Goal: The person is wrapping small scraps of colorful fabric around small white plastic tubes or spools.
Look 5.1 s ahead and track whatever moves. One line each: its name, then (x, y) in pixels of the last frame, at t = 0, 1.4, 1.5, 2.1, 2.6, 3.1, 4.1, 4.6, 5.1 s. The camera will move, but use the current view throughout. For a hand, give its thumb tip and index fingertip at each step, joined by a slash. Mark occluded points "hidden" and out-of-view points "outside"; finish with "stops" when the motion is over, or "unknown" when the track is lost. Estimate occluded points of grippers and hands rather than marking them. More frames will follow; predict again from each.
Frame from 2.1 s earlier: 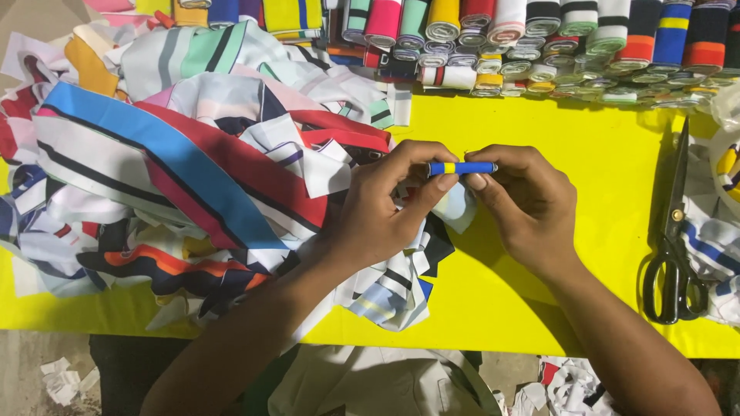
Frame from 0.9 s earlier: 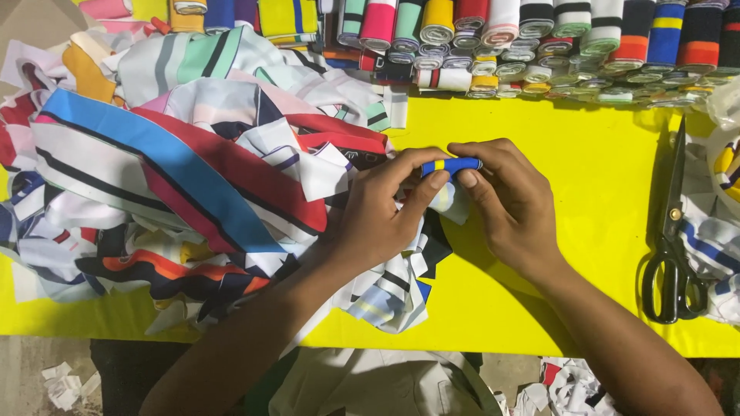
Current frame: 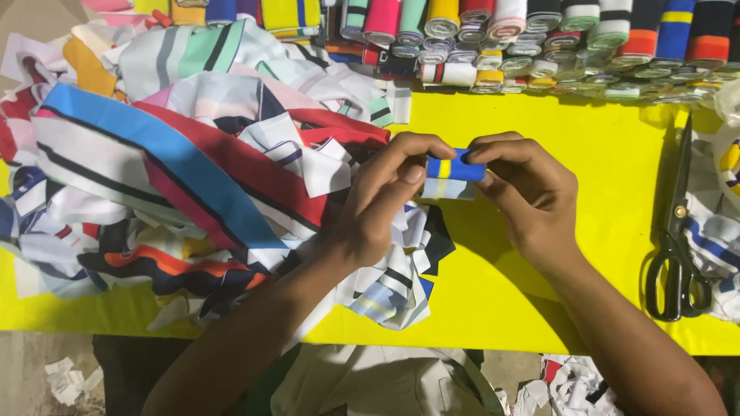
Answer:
left hand: (416, 176)/(444, 151) (442, 182)/(445, 151) (441, 180)/(446, 153) (446, 183)/(446, 153) (447, 180)/(448, 149) (429, 170)/(442, 137) (442, 183)/(448, 152) (448, 178)/(449, 151) (447, 175)/(452, 144)
right hand: (483, 173)/(476, 159) (472, 173)/(461, 149) (472, 175)/(463, 148) (471, 177)/(471, 138) (467, 175)/(461, 153) (480, 177)/(468, 158) (464, 177)/(460, 155) (473, 175)/(463, 158) (470, 171)/(468, 146)

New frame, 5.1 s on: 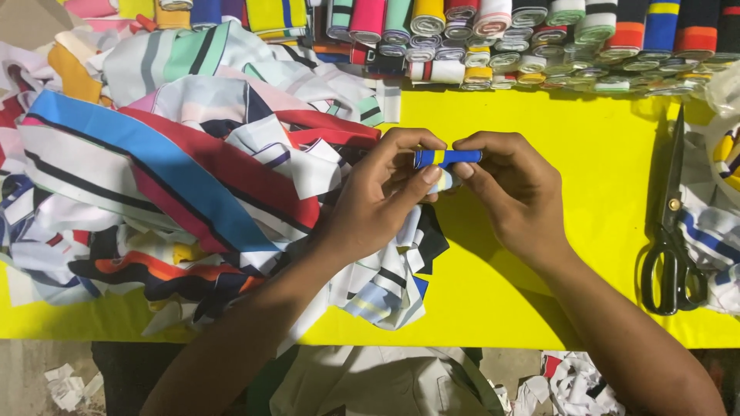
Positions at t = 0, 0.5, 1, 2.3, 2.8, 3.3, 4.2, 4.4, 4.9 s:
white fabric strip with purple stripe: hidden hidden hidden hidden hidden (315, 166) (429, 189) (491, 184) (590, 174)
left hand: (435, 174)/(441, 144) (430, 175)/(433, 134) (436, 183)/(431, 137) (429, 41)/outside (395, 25)/(413, 22) (261, 188)/(295, 173) (344, 204)/(368, 179) (372, 230)/(407, 166) (420, 233)/(411, 171)
right hand: (461, 170)/(458, 145) (460, 180)/(452, 159) (458, 173)/(458, 144) unknown

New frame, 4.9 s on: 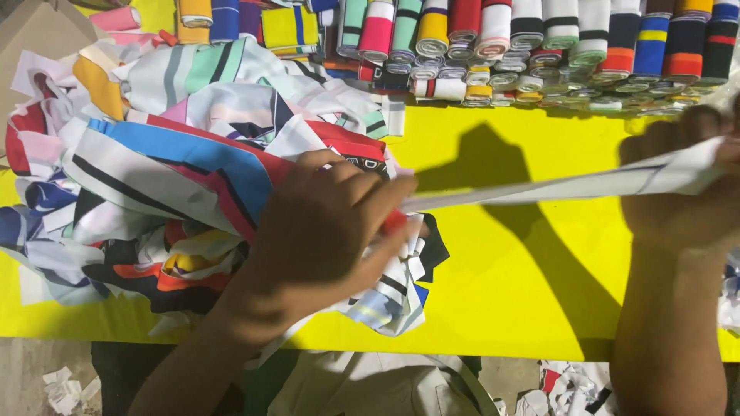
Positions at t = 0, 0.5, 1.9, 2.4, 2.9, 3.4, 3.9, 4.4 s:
white fabric strip with purple stripe: (584, 185) (529, 198) (476, 221) (474, 221) (467, 208) (462, 178) (452, 184) (450, 181)
left hand: (423, 237)/(415, 178) (510, 191)/(515, 188) (488, 223)/(476, 222) (489, 229)/(476, 230) (462, 226)/(456, 205) (452, 186)/(447, 152) (440, 183)/(438, 171) (436, 176)/(440, 164)
right hand: (720, 146)/(709, 159) (569, 188)/(545, 160) (501, 230)/(494, 188) (527, 195)/(511, 171) (497, 188)/(491, 176) (468, 186)/(464, 168) (473, 182)/(469, 178) (458, 182)/(456, 175)

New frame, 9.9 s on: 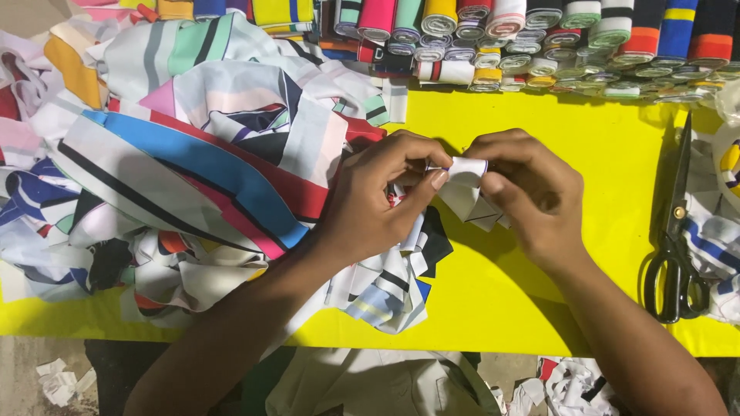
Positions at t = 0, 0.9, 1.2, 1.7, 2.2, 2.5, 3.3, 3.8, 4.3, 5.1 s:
left hand: (443, 177)/(444, 161) (440, 175)/(436, 161) (421, 167)/(441, 162) (447, 184)/(443, 146) (448, 181)/(443, 162) (447, 179)/(449, 159) (448, 180)/(446, 153) (442, 179)/(449, 155) (439, 180)/(446, 158) (443, 189)/(448, 154)
right hand: (484, 179)/(472, 155) (470, 177)/(467, 158) (485, 178)/(470, 164) (467, 180)/(475, 149) (464, 181)/(464, 165) (468, 184)/(468, 166) (465, 180)/(466, 165) (474, 183)/(471, 161) (478, 182)/(473, 158) (467, 183)/(461, 156)

